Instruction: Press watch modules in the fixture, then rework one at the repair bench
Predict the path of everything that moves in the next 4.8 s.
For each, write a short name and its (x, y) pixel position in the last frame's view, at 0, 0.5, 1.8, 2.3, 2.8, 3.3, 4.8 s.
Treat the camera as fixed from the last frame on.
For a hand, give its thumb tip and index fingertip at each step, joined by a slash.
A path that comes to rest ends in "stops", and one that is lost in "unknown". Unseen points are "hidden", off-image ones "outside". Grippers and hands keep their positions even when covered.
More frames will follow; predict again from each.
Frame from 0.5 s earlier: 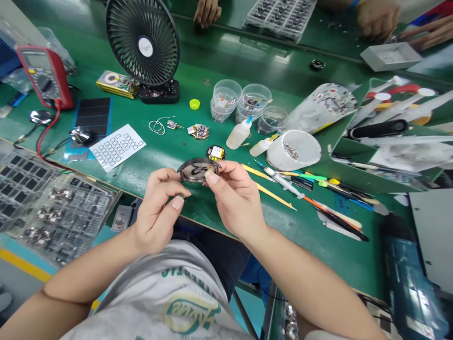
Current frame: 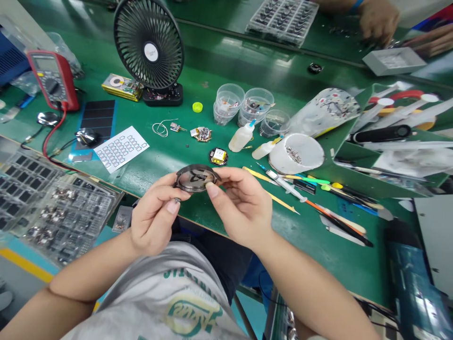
round black watch case: (196, 178) (205, 164) (193, 184) (198, 189) stops
blue plastic stool: hidden hidden (188, 252) (188, 252) (185, 258) (186, 259) (132, 329)
left hand: (175, 201)/(187, 196) (189, 169)/(192, 174) (193, 182)/(193, 173) (195, 186)/(194, 172) (185, 183)/(194, 172) (193, 199)/(202, 178) (115, 276)/(116, 258)
right hand: (207, 187)/(210, 175) (207, 165)/(218, 162) (165, 274)/(167, 270) (163, 289)/(162, 289) (183, 262)/(186, 256) (181, 256)/(185, 252) (137, 324)/(143, 314)

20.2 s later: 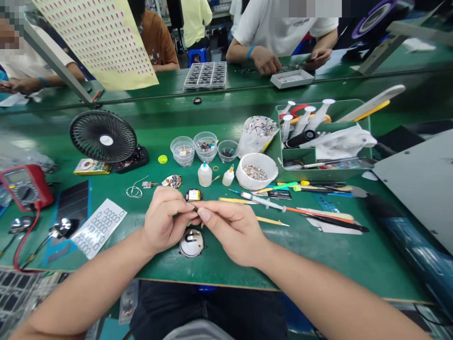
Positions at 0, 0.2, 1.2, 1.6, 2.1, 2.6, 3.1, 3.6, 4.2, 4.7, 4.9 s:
right hand: (198, 212)/(183, 207) (201, 216)/(186, 208) (202, 210)/(190, 208) (202, 208)/(194, 205) (198, 206)/(194, 210) (197, 212)/(192, 211) (197, 212)/(188, 209) stops

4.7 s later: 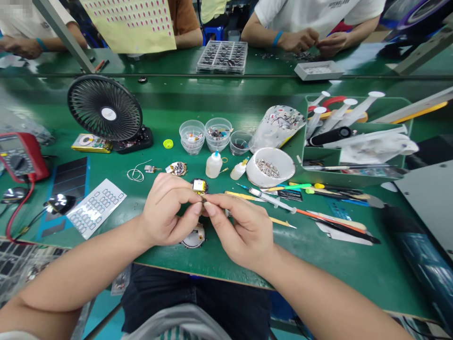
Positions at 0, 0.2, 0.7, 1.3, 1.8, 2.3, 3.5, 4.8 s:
round black watch case: (193, 236) (193, 236) (193, 236) (193, 236) (193, 236) (193, 236) (193, 236) (177, 187)
tiny metal watch button: (204, 200) (204, 201) (203, 201) (203, 200) (203, 203) (203, 202) (209, 196) (209, 191)
left hand: (196, 202)/(200, 204) (196, 202)/(200, 204) (196, 203)/(199, 203) (198, 203)/(197, 206) (196, 205)/(198, 208) (196, 206)/(198, 206) (185, 194)/(185, 197) (181, 175)/(186, 177)
right hand: (208, 206)/(196, 200) (209, 206)/(197, 200) (208, 205)/(195, 200) (206, 202)/(199, 205) (206, 207)/(201, 206) (207, 206)/(200, 203) (210, 201)/(208, 195) (214, 196)/(213, 194)

